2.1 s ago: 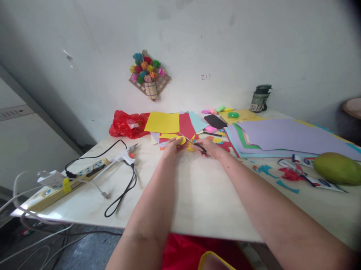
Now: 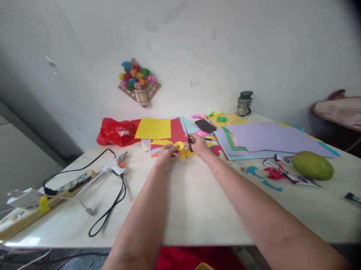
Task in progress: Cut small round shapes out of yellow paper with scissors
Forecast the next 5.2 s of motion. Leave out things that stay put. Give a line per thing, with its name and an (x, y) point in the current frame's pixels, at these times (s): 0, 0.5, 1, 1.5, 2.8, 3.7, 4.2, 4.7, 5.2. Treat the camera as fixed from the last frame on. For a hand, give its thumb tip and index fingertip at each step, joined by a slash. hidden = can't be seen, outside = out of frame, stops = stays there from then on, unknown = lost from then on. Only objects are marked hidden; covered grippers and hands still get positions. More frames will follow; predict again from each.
black-handled scissors: (189, 140) (204, 131) (211, 128) (215, 127) (209, 133) (213, 129) (215, 128) (207, 135) (199, 141)
small yellow paper circle: (179, 146) (181, 140) (208, 156) (208, 156) (208, 156) (209, 153) (207, 147) stops
irregular yellow paper piece: (186, 154) (186, 154) (199, 148) (198, 149) (179, 141) (180, 148) (180, 148) (182, 143) (184, 145)
left hand: (180, 146)/(175, 150) (182, 139)/(179, 144) (203, 154)/(199, 153) (196, 152)/(192, 149) (177, 139)/(175, 145) (203, 155)/(200, 154) (199, 144)/(198, 143) (193, 150)/(191, 149) (185, 147)/(183, 148)
right hand: (182, 142)/(185, 138) (197, 131)/(201, 132) (203, 125)/(207, 128) (207, 125)/(211, 128) (201, 129)/(205, 132) (206, 125)/(209, 129) (208, 125)/(209, 128) (201, 131)/(203, 133) (194, 140)/(196, 143)

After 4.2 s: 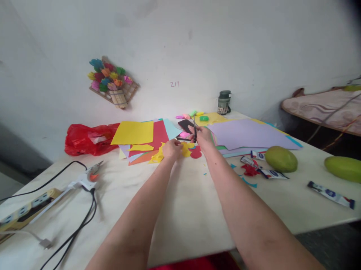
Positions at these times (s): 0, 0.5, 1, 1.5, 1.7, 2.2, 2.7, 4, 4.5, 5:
black-handled scissors: (195, 130) (188, 136) (181, 143) (179, 141) (176, 143) (168, 149) (164, 146) (168, 144) hidden hidden
irregular yellow paper piece: (159, 154) (162, 147) (165, 149) (161, 152) (161, 152) (162, 149) (147, 140) (152, 148) (149, 147) (142, 146)
left hand: (181, 146)/(180, 145) (175, 154)/(174, 152) (166, 151)/(164, 152) (140, 148)/(138, 149) (148, 152)/(147, 148) (159, 159)/(165, 155) (144, 143)/(143, 142) (157, 146)/(154, 153) (159, 149)/(158, 151) (154, 147)/(153, 146)
right hand: (188, 126)/(189, 130) (181, 133)/(183, 135) (175, 143)/(178, 146) (174, 143)/(176, 145) (172, 145)/(174, 147) (165, 151)/(169, 149) (164, 151)/(165, 147) (161, 146)/(163, 138) unknown

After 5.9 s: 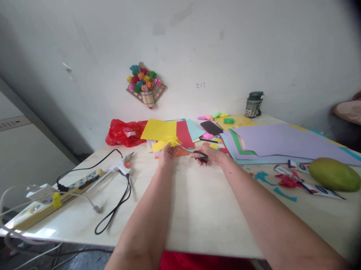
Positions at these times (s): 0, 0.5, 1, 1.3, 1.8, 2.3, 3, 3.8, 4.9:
right hand: (189, 156)/(194, 159) (183, 152)/(191, 157) (182, 150)/(188, 155) (181, 149)/(187, 155) (191, 138)/(186, 149) (182, 143)/(186, 150) (194, 137)/(195, 146) (191, 139)/(191, 148) (184, 149)/(190, 156)

